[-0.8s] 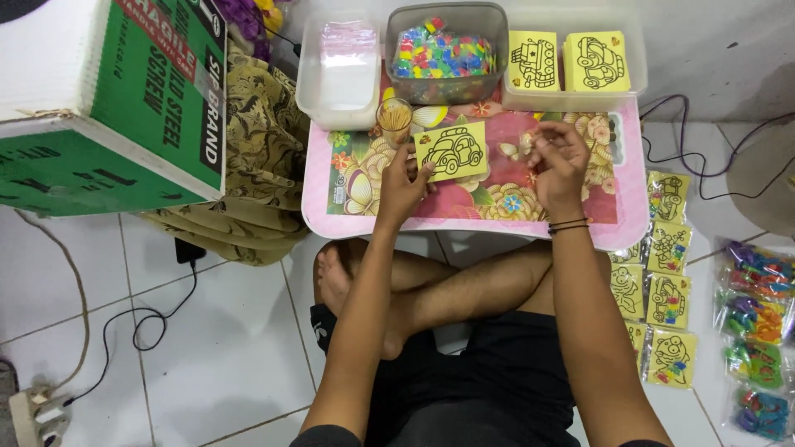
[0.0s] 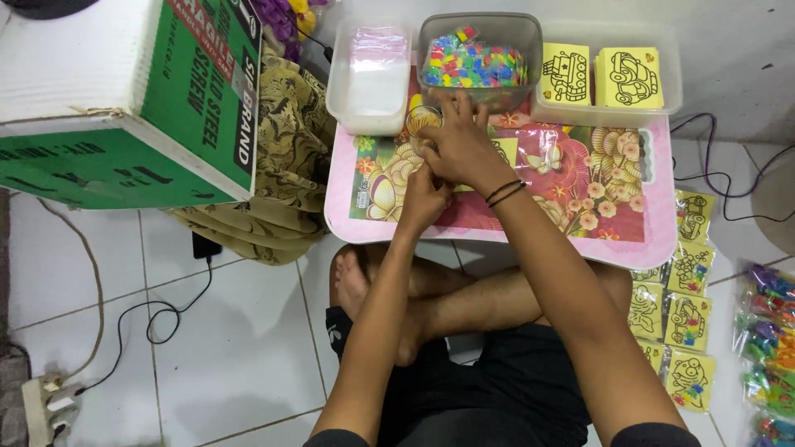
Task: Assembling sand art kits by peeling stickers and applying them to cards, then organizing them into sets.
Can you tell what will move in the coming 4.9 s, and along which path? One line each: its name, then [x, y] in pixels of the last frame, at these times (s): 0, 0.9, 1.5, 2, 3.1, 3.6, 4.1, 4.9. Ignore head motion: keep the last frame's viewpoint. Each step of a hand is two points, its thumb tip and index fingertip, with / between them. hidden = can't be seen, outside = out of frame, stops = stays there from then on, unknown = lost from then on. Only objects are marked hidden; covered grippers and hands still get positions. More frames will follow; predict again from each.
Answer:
yellow card with car drawing: [499, 154] [481, 166] [479, 168] [476, 169] [473, 168] [474, 170] [473, 169] [469, 166]
clear plastic sleeve: [534, 151] [524, 164] [529, 165] [525, 170] [520, 172] [519, 175] [522, 174] [517, 168]
left hand: [454, 173]/[450, 174] [459, 176]/[455, 162] [455, 176]/[454, 161] [452, 176]/[451, 161] stops
right hand: [420, 141]/[425, 124] [533, 111]/[534, 112] [552, 169]/[553, 162] [509, 190]/[514, 175] [513, 183]/[510, 171] [506, 190]/[498, 182] [562, 166]/[520, 164] [564, 157]/[552, 160]

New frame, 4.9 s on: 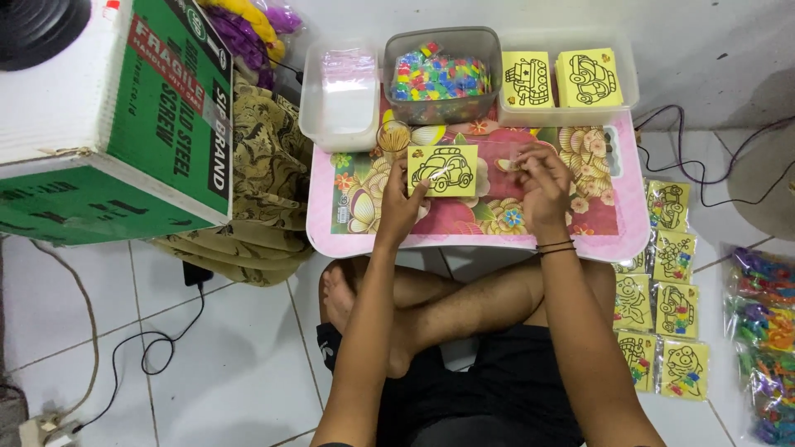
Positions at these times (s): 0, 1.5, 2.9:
small colored sand packet: hidden [425, 59] [509, 173]
right hand: [530, 156]/[520, 159] [429, 67]/[424, 58] [492, 176]/[503, 157]

